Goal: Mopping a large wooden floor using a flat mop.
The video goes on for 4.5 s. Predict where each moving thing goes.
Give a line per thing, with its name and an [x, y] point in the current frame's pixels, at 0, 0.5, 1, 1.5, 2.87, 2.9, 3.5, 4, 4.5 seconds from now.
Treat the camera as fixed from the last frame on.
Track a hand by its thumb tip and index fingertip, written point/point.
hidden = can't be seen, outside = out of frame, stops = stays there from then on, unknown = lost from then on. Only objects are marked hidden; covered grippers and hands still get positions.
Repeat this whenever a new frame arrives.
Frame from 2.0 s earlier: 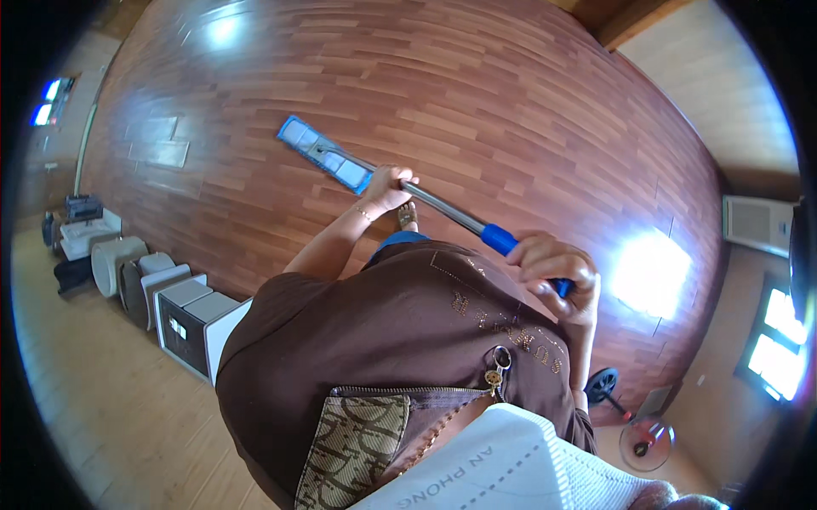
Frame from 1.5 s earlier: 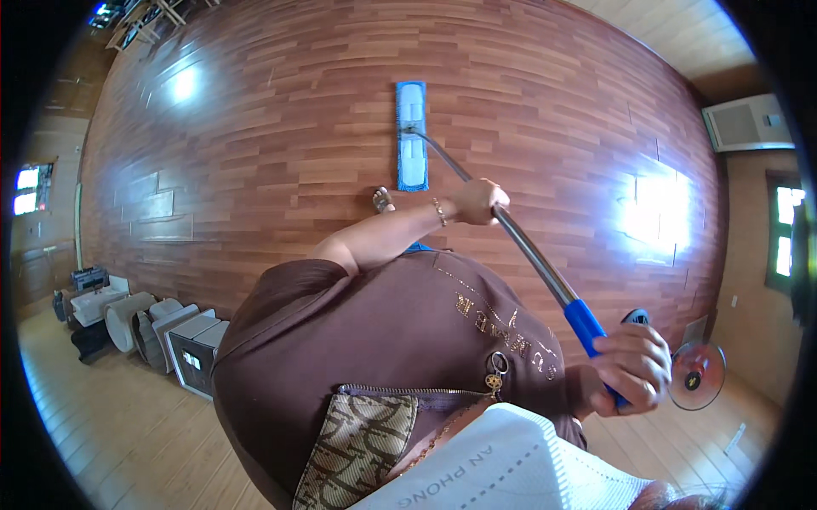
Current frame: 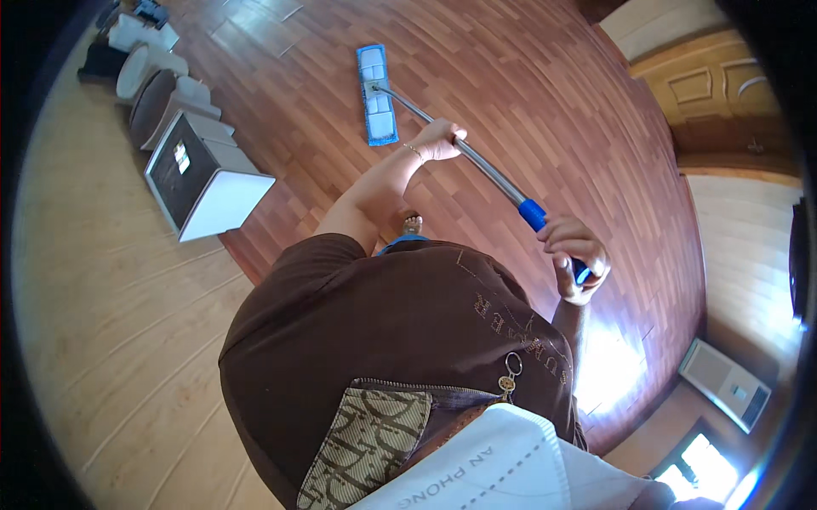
blue flat mop with metal handle: [468, 152] [411, 185] [437, 216] [528, 259] [353, 299] [350, 303] [412, 384] [447, 411] [440, 390]
left hand: [464, 143]/[450, 142] [408, 170]/[392, 179] [432, 196]/[417, 203] [518, 249]/[522, 235] [371, 243]/[363, 254] [366, 244]/[360, 255] [407, 316]/[410, 326] [447, 370]/[448, 375] [443, 356]/[439, 355]
right hand: [551, 256]/[557, 250] [523, 268]/[520, 255] [553, 323]/[556, 315] [558, 439]/[577, 420] [460, 439]/[460, 408] [455, 442]/[456, 410] [570, 472]/[542, 465] [489, 447]/[475, 441] [473, 444]/[470, 433]

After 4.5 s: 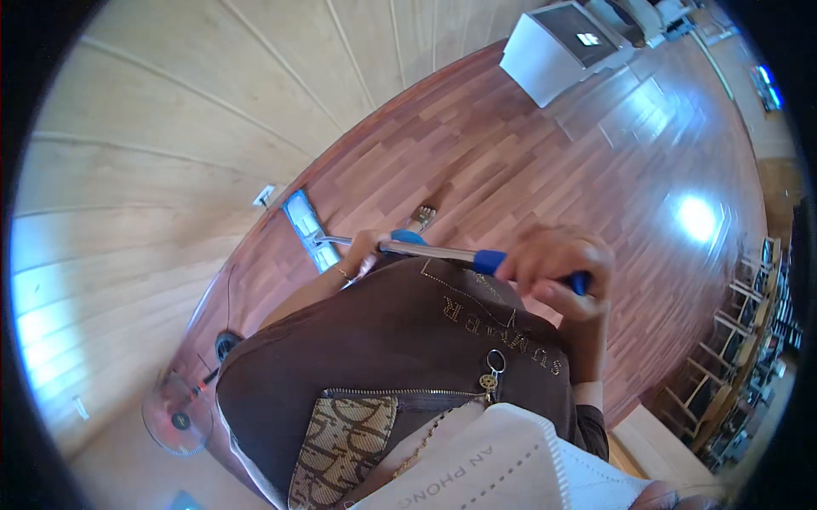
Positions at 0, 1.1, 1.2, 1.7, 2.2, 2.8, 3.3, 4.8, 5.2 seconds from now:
blue flat mop with metal handle: [402, 247] [509, 216] [508, 200] [519, 123] [467, 130] [485, 112] [529, 222] [351, 343] [377, 369]
left hand: [385, 250]/[387, 246] [493, 214]/[489, 209] [502, 203]/[495, 194] [488, 144]/[504, 120] [450, 185]/[457, 167] [403, 100]/[416, 80] [494, 83]/[520, 82] [404, 361]/[411, 372] [412, 361]/[420, 371]
right hand: [526, 296]/[539, 287] [591, 381]/[611, 361] [548, 347]/[581, 338] [467, 168]/[486, 148] [459, 133]/[461, 130] [470, 120]/[478, 119] [512, 204]/[513, 214] [348, 318]/[346, 319] [379, 346]/[379, 352]

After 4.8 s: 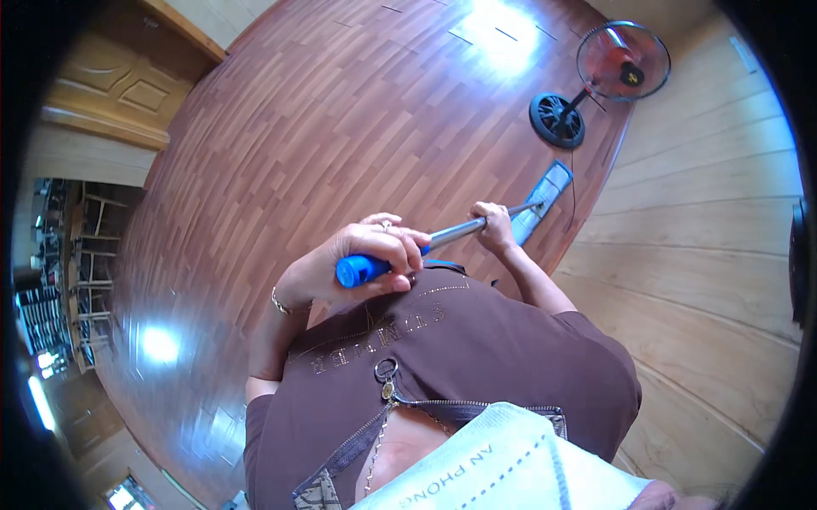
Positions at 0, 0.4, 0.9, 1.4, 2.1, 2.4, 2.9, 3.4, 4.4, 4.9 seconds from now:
blue flat mop with metal handle: [467, 227] [434, 202] [357, 206] [289, 297] [283, 272] [318, 215] [408, 125] [396, 88] [299, 108] [345, 122]
left hand: [409, 292]/[399, 281] [401, 298]/[390, 291] [372, 293]/[360, 293] [332, 373]/[308, 379] [268, 379]/[254, 373] [279, 315]/[270, 303] [366, 172]/[365, 158] [378, 124]/[373, 111] [362, 116]/[353, 107] [379, 132]/[375, 133]
right hand: [474, 221]/[475, 219] [436, 195]/[434, 189] [360, 197]/[346, 191] [302, 289]/[290, 287] [310, 252]/[302, 251] [344, 205]/[342, 198] [418, 128]/[421, 124] [406, 97]/[403, 94] [362, 64]/[349, 63] [413, 60]/[438, 74]

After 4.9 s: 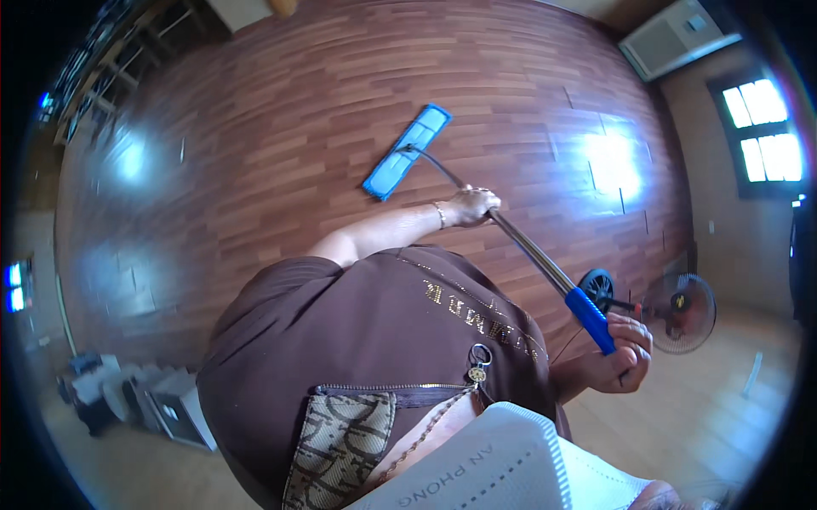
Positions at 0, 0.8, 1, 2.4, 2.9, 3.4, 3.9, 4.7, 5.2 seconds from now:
blue flat mop with metal handle: [499, 221] [357, 229] [323, 252] [419, 160] [527, 193] [552, 194] [516, 122] [354, 126] [388, 122]
left hand: [492, 218]/[489, 216] [356, 212]/[346, 220] [319, 244]/[315, 244] [409, 157]/[411, 156] [508, 200]/[513, 200] [535, 211]/[538, 209] [504, 134]/[506, 134] [345, 133]/[337, 137] [371, 136]/[365, 136]
right hand: [630, 363]/[618, 341] [493, 266]/[485, 247] [423, 264]/[417, 254] [501, 249]/[498, 227] [569, 359]/[579, 330] [602, 295]/[596, 293] [575, 185]/[584, 176] [440, 139]/[442, 130] [489, 122]/[492, 118]

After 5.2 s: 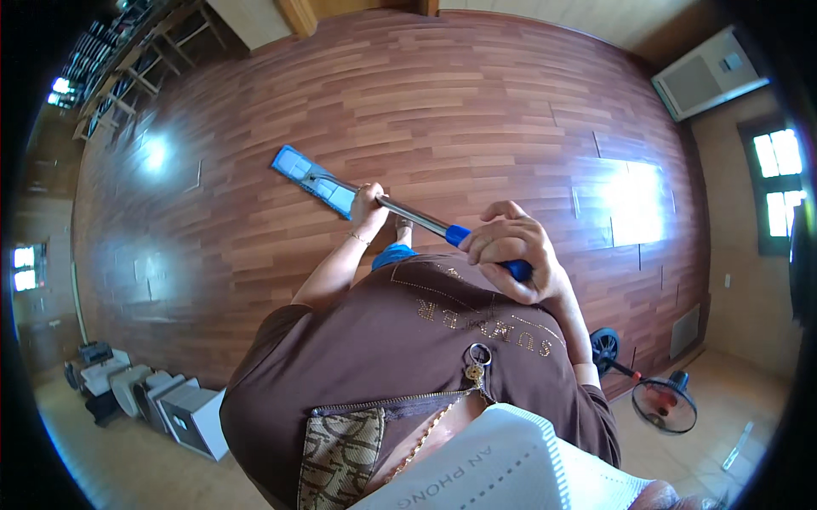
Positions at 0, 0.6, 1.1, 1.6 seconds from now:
blue flat mop with metal handle: [396, 208] [506, 223] [503, 188] [471, 114]
left hand: [386, 197]/[379, 197] [499, 220]/[494, 213] [507, 156]/[526, 147] [413, 114]/[429, 84]
right hand: [486, 266]/[490, 264] [483, 382]/[514, 358] [474, 186]/[499, 180] [460, 132]/[478, 139]

